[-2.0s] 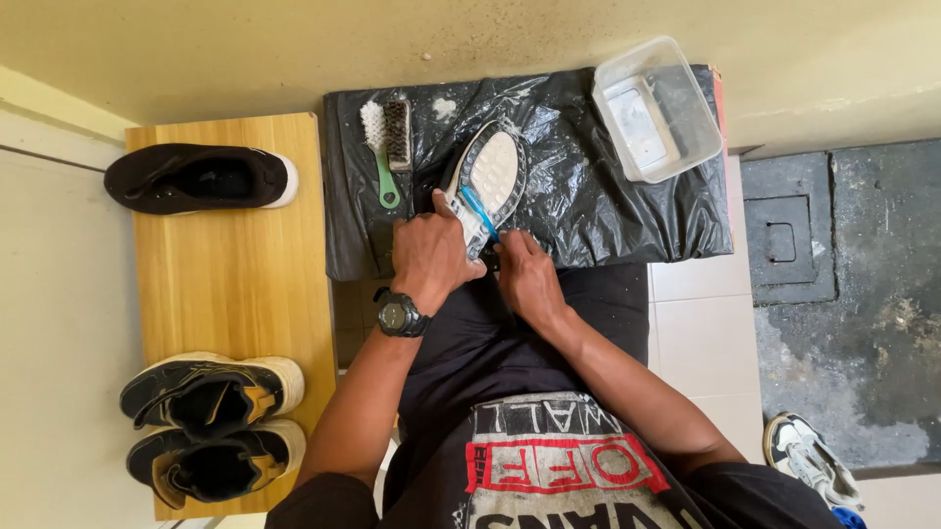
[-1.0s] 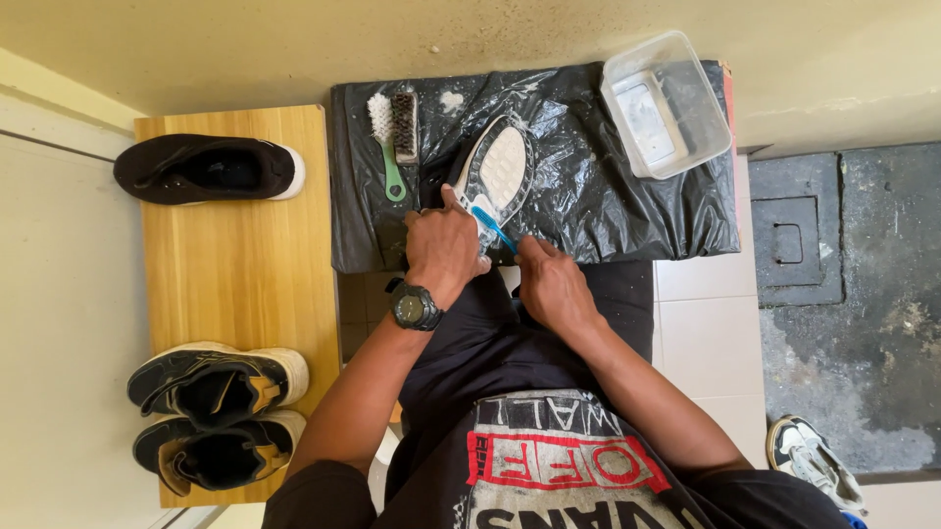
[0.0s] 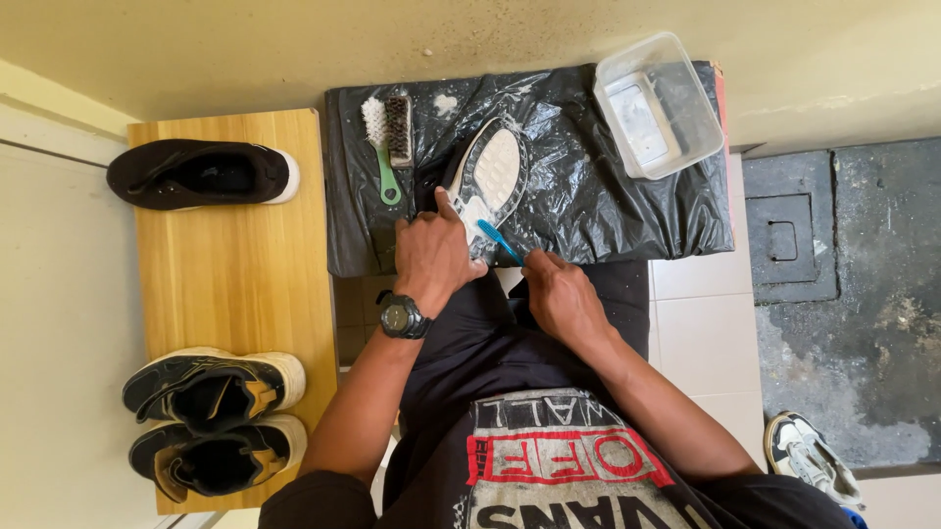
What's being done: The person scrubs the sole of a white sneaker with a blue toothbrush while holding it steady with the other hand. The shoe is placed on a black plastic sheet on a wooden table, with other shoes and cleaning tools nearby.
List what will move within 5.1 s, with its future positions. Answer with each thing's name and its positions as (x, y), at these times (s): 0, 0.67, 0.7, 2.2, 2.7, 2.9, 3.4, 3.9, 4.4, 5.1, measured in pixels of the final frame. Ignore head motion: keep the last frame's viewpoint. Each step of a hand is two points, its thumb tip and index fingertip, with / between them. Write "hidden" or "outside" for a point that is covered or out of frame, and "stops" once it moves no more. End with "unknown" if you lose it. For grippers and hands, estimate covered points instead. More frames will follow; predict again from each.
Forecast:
blue toothbrush: (500, 241) (492, 223) (492, 221) (479, 231) (491, 209) (484, 229) (466, 257) (488, 217) (481, 234) (474, 244)
left hand: (480, 264)/(440, 192) (466, 277)/(437, 214) (466, 276)/(437, 215) (466, 277)/(429, 213) (462, 278)/(424, 214) (464, 276)/(428, 214) (463, 277)/(425, 215) (463, 277)/(427, 214) (470, 280)/(435, 222) (474, 280)/(434, 216)
right hand: (528, 270)/(531, 271) (514, 254)/(515, 253) (514, 251)/(514, 251) (502, 260)/(502, 261) (515, 238)/(517, 240) (509, 255)/(505, 262) (494, 284)/(494, 285) (512, 246)/(513, 245) (508, 261)/(508, 269) (502, 273)/(504, 275)

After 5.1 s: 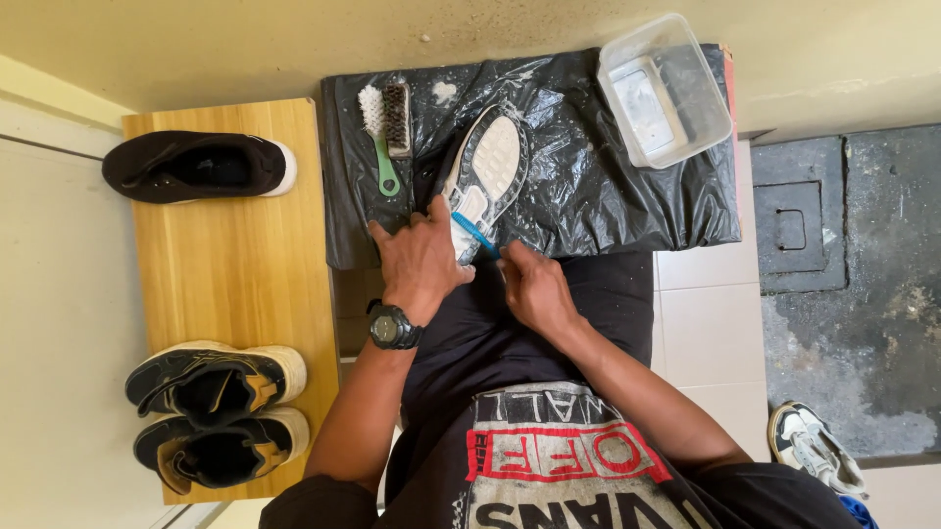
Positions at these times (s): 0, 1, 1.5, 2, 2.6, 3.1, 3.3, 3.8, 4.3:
blue toothbrush: (475, 235) (473, 240) (474, 238) (494, 200) (472, 242) (482, 228) (492, 211) (483, 218) (469, 253)
right hand: (504, 264)/(506, 266) (501, 269)/(502, 273) (501, 269)/(504, 267) (518, 226)/(523, 230) (500, 272)/(502, 272) (510, 257)/(512, 256) (512, 239)/(517, 240) (510, 249)/(509, 252) (495, 281)/(496, 279)

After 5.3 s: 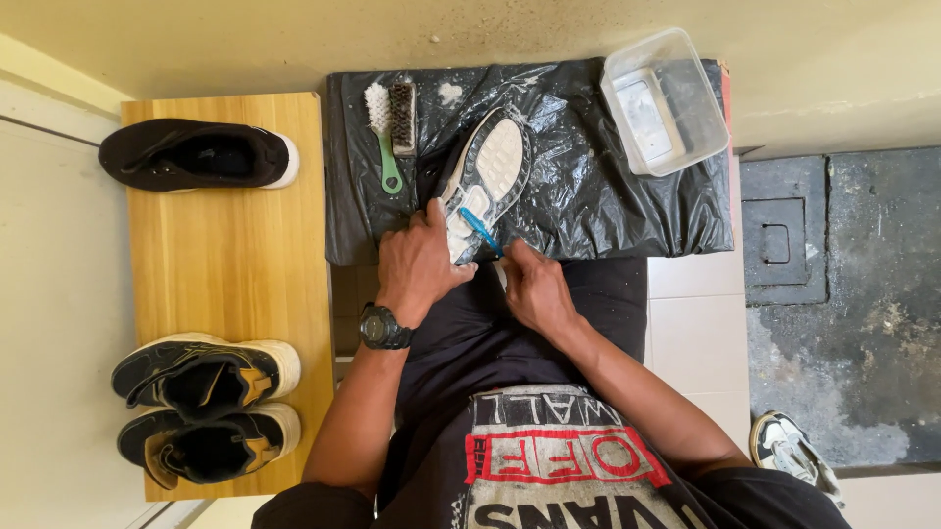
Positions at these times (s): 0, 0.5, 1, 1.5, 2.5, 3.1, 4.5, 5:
blue toothbrush: (481, 231) (475, 241) (496, 203) (482, 232) (499, 199) (467, 240) (475, 238) (489, 220)
right hand: (506, 261)/(509, 262) (500, 271)/(500, 269) (521, 230)/(524, 232) (509, 262)/(511, 265) (521, 228)/(527, 229) (494, 270)/(496, 272) (501, 268)/(502, 270) (513, 248)/(514, 246)

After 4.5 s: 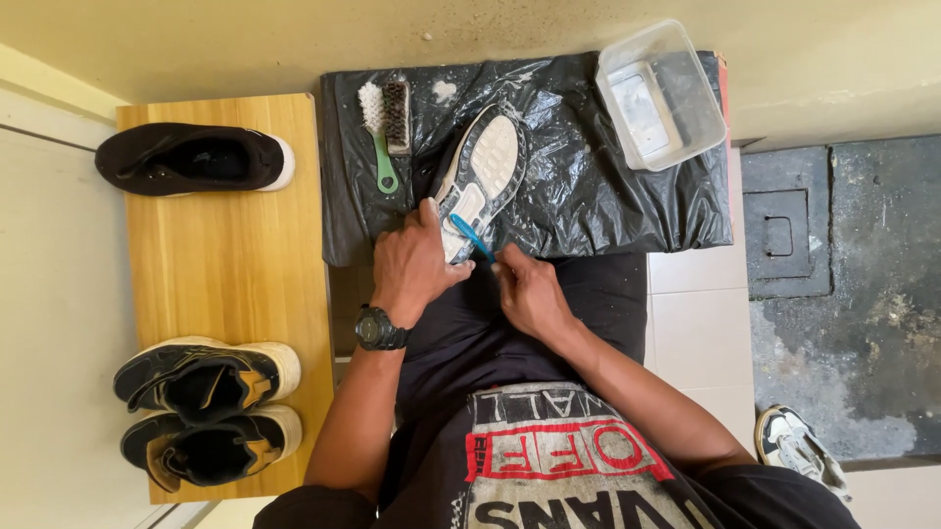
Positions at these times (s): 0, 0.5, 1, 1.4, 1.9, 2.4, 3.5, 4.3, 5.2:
blue toothbrush: (472, 237) (486, 218) (491, 210) (472, 238) (488, 215) (491, 208) (493, 204) (468, 244) (493, 204)
right hand: (498, 266)/(499, 269) (510, 246)/(511, 244) (511, 239)/(514, 242) (495, 268)/(498, 267) (513, 243)/(514, 243) (515, 240)/(517, 240) (515, 231)/(520, 234) (495, 272)/(496, 271) (515, 232)/(517, 234)

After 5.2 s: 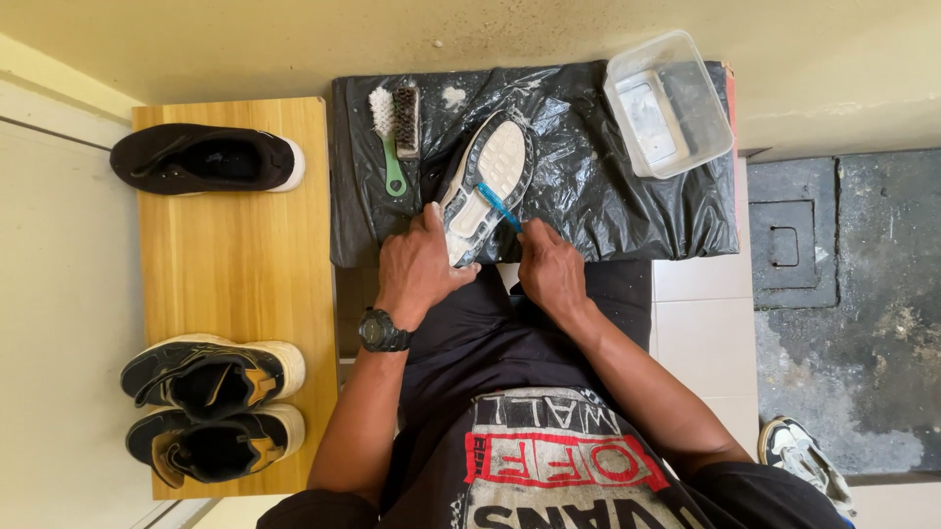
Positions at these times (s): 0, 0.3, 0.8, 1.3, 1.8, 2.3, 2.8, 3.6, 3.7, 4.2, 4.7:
blue toothbrush: (500, 207) (479, 236) (482, 238) (501, 204) (485, 234) (487, 233) (501, 208) (476, 247) (478, 243) (501, 240) (477, 233)
right hand: (521, 236)/(523, 238) (506, 267)/(508, 270) (509, 267)/(510, 264) (522, 234)/(527, 233) (509, 262)/(514, 263) (514, 261)/(510, 256) (523, 238)/(527, 239) (498, 273)/(498, 274) (502, 272)/(503, 272) (530, 266)/(534, 264) (503, 260)/(506, 262)

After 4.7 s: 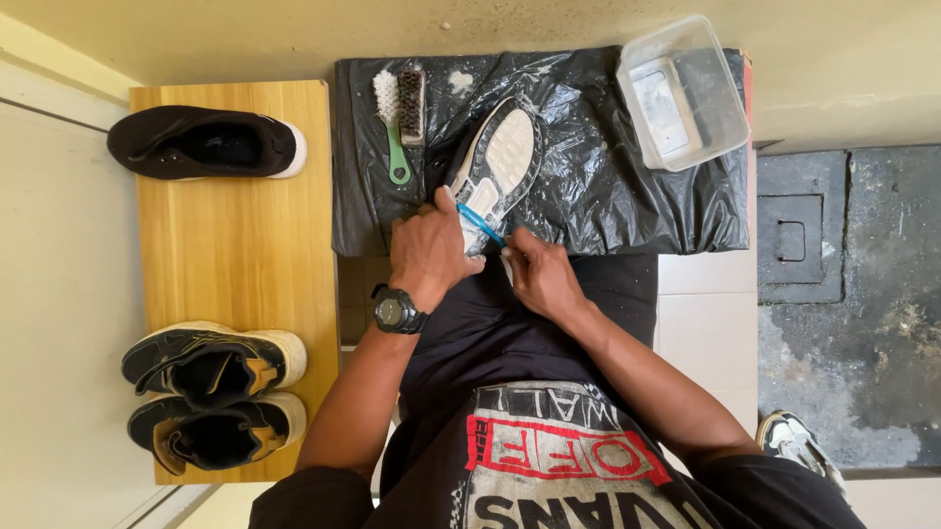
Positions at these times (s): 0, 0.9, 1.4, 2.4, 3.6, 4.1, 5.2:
blue toothbrush: (482, 225) (511, 227) (483, 221) (524, 222) (515, 216) (492, 216) (531, 208)
right hand: (507, 253)/(511, 255) (553, 238)/(556, 245) (517, 235)/(522, 236) (564, 229)/(566, 233) (554, 229)/(560, 236) (526, 231)/(530, 231) (568, 227)/(570, 232)

